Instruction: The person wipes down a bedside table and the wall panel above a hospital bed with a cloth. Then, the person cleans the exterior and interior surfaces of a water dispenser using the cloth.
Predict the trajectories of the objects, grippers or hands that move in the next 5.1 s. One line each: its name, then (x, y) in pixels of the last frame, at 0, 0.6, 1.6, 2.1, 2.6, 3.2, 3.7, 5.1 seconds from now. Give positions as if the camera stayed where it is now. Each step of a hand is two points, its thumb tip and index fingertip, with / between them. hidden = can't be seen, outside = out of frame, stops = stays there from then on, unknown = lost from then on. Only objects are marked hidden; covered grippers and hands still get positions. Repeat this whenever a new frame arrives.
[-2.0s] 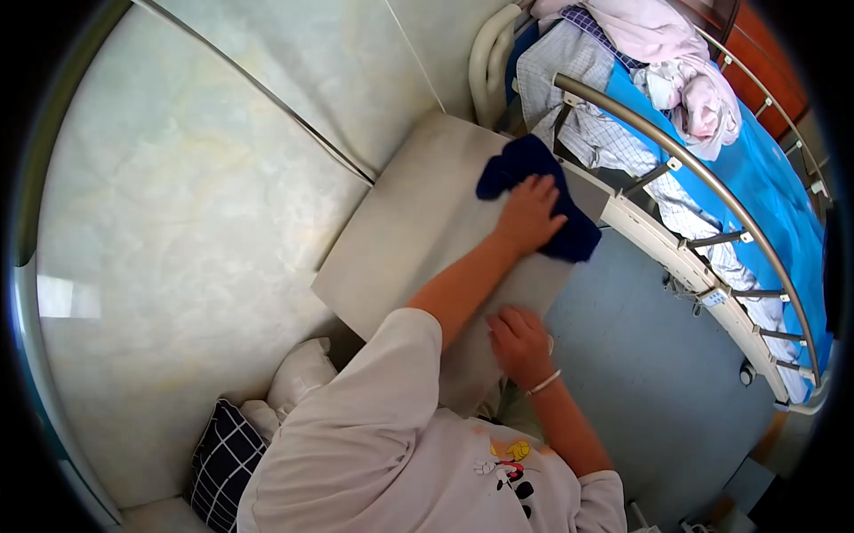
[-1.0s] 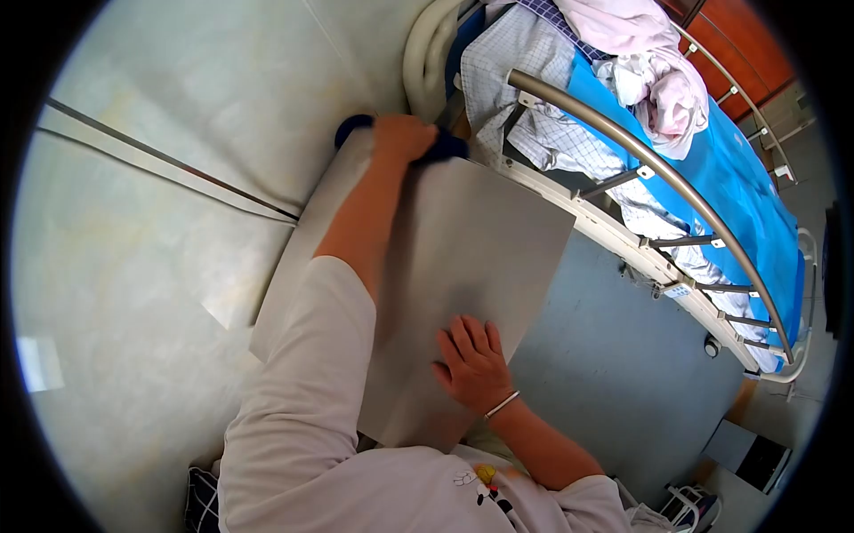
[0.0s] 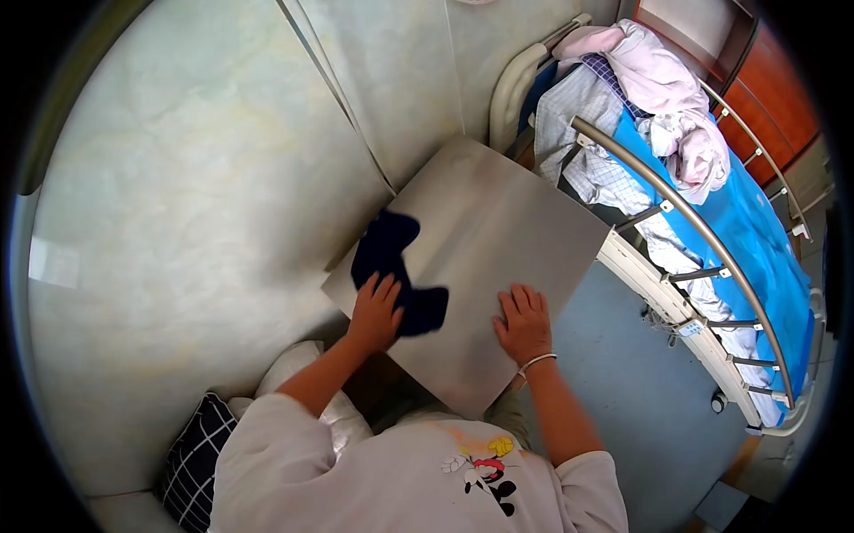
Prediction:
dark blue cleaning cloth: (396, 272) (463, 159) (369, 280) (385, 248) (399, 232) (404, 331) (435, 214) (437, 175)
left hand: (400, 312)/(398, 284) (478, 164)/(471, 149) (373, 288)/(362, 265) (385, 243)/(373, 227) (389, 231)/(380, 221) (420, 367)/(424, 342) (453, 218)/(452, 201) (454, 169)/(446, 159)
right hand: (498, 320)/(504, 296) (499, 316)/(504, 292) (506, 326)/(511, 306) (564, 490)/(565, 490) (559, 453)/(560, 449) (552, 479)/(551, 478) (571, 476)/(568, 476) (564, 483)/(562, 484)

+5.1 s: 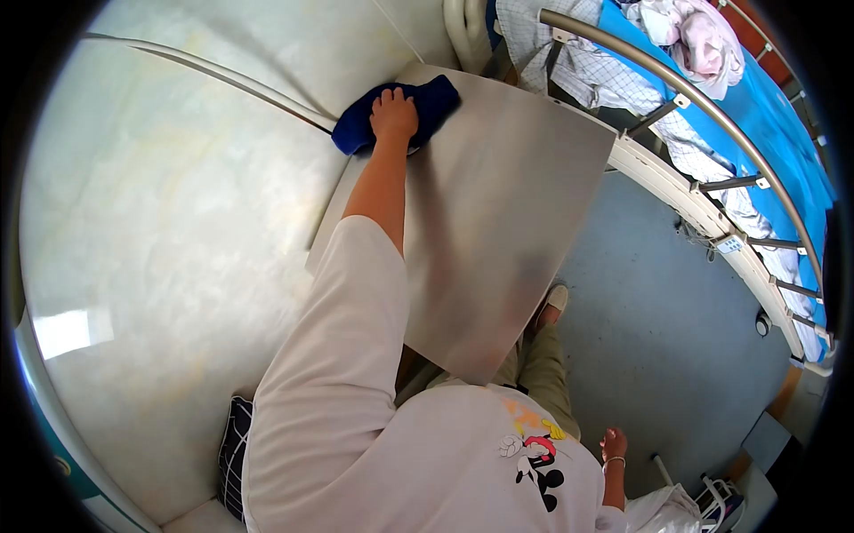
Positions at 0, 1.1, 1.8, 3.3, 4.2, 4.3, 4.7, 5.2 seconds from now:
dark blue cleaning cloth: (396, 115) (439, 145) (487, 93) (535, 229) (550, 228) (526, 270) (442, 323) (367, 261)
left hand: (413, 103)/(402, 94) (462, 141)/(453, 120) (518, 94)/(509, 81) (567, 258)/(576, 210) (561, 275)/(580, 232) (537, 320)/(556, 278) (449, 353)/(446, 318) (391, 257)/(365, 236)
right hand: (606, 430)/(604, 430) (607, 411)/(605, 408) (596, 422)/(593, 421) (586, 423)/(581, 424) (597, 418)/(592, 418) (596, 418)/(590, 420) (596, 423)/(593, 421) (596, 430)/(593, 428)

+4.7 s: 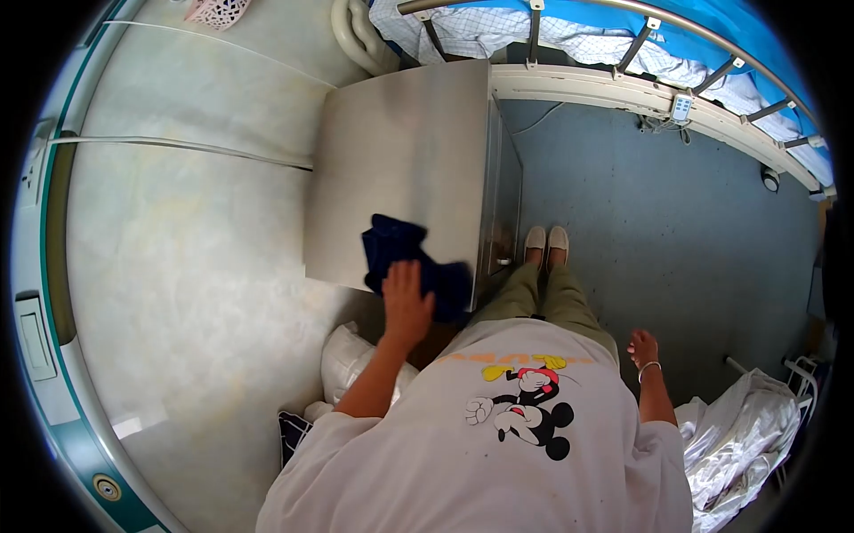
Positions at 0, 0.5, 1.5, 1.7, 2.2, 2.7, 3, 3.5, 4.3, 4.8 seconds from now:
dark blue cleaning cloth: (414, 266) (348, 249) (327, 238) (329, 222) (337, 149) (346, 102) (344, 112) (332, 202) (378, 170) (346, 104)
left hand: (433, 293)/(414, 260) (365, 238)/(340, 230) (324, 225)/(304, 227) (319, 212)/(304, 212) (324, 142)/(316, 143) (333, 95)/(330, 102) (328, 109)/(328, 117) (317, 199)/(312, 202) (409, 172)/(384, 153) (349, 91)/(332, 92)
right hand: (633, 333)/(630, 333) (636, 340)/(633, 340) (547, 217)/(550, 202) (465, 172)/(482, 144) (457, 169)/(475, 141) (458, 172)/(474, 143) (457, 172)/(475, 142) (456, 171)/(473, 142) (460, 171)/(472, 142) (461, 183)/(467, 158)

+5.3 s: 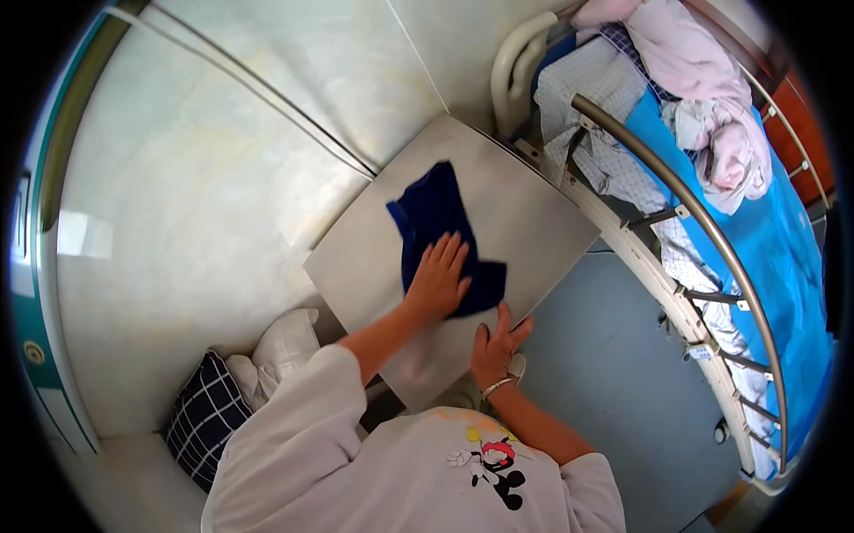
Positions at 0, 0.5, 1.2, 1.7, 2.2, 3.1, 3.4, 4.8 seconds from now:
dark blue cleaning cloth: (443, 245) (399, 325) (430, 272) (446, 209) (436, 158) (465, 289) (517, 210) (576, 243)
left hand: (467, 279)/(463, 245) (443, 349)/(428, 323) (353, 356)/(350, 344) (328, 279)/(323, 281) (326, 276)/(319, 287) stops
right hand: (486, 328)/(504, 305) (442, 378)/(445, 349) (450, 278)/(463, 253) (456, 203)/(469, 182) (434, 150)/(443, 132) (494, 296)/(498, 264) (533, 211)/(546, 190) (576, 243)/(585, 254)

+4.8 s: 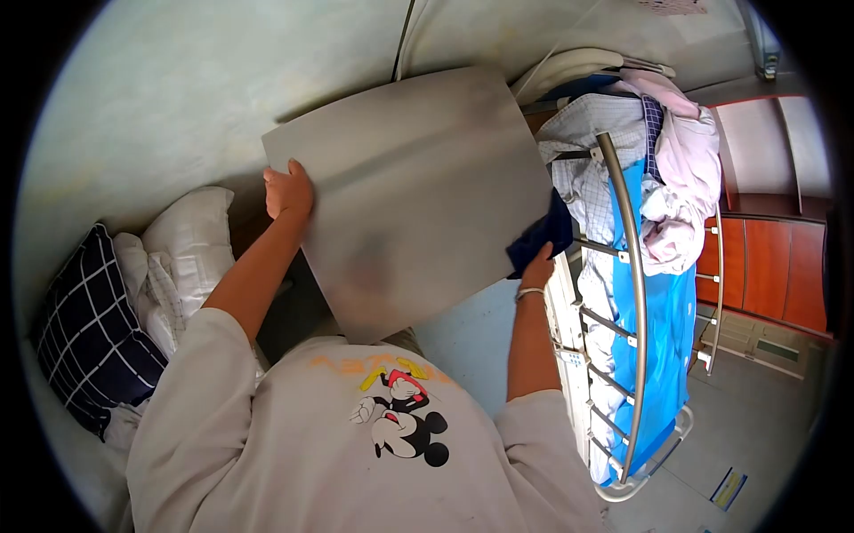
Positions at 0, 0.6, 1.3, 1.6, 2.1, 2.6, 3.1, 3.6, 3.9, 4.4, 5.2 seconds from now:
dark blue cleaning cloth: (542, 237) (397, 316) (299, 283) (311, 275) (268, 142) (265, 167) (286, 133) (224, 194) (125, 81) (135, 68) (264, 136)
left hand: (293, 161)/(272, 175) (292, 173)/(282, 166) (279, 253)/(301, 249) (326, 281)/(334, 281) (271, 145)/(264, 139) (282, 170)/(281, 149) (315, 129)/(329, 112) (199, 177)/(198, 173) (130, 71)/(94, 63) (139, 40)/(153, 8) (285, 128)/(307, 120)
right hand: (547, 239)/(541, 248) (397, 310)/(384, 327) (329, 305)/(337, 300) (395, 226)/(403, 200) stops

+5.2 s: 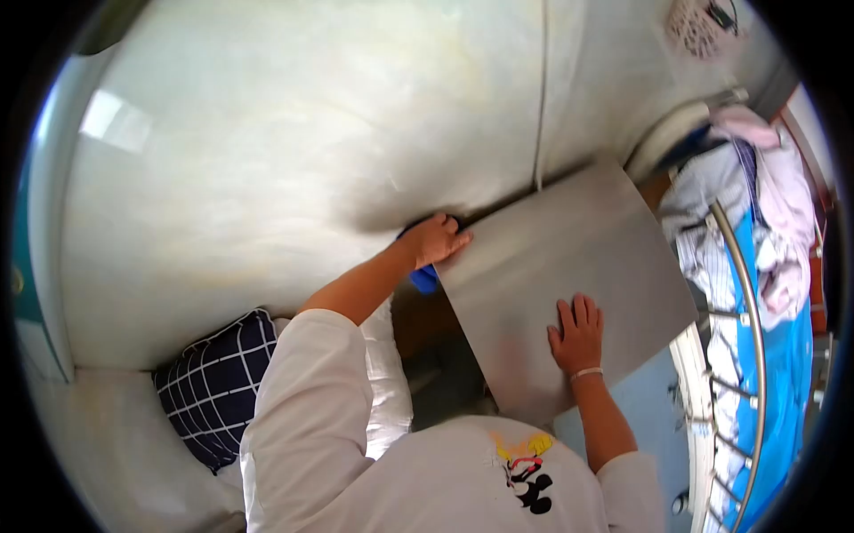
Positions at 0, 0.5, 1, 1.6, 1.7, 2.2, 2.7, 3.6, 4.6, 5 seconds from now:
dark blue cleaning cloth: (427, 249) (177, 210) (252, 177) (42, 303) (44, 254) hidden hidden hidden (125, 226) (314, 4)
left hand: (446, 243)/(464, 234) (125, 178)/(112, 150) (266, 104)/(273, 72) unknown

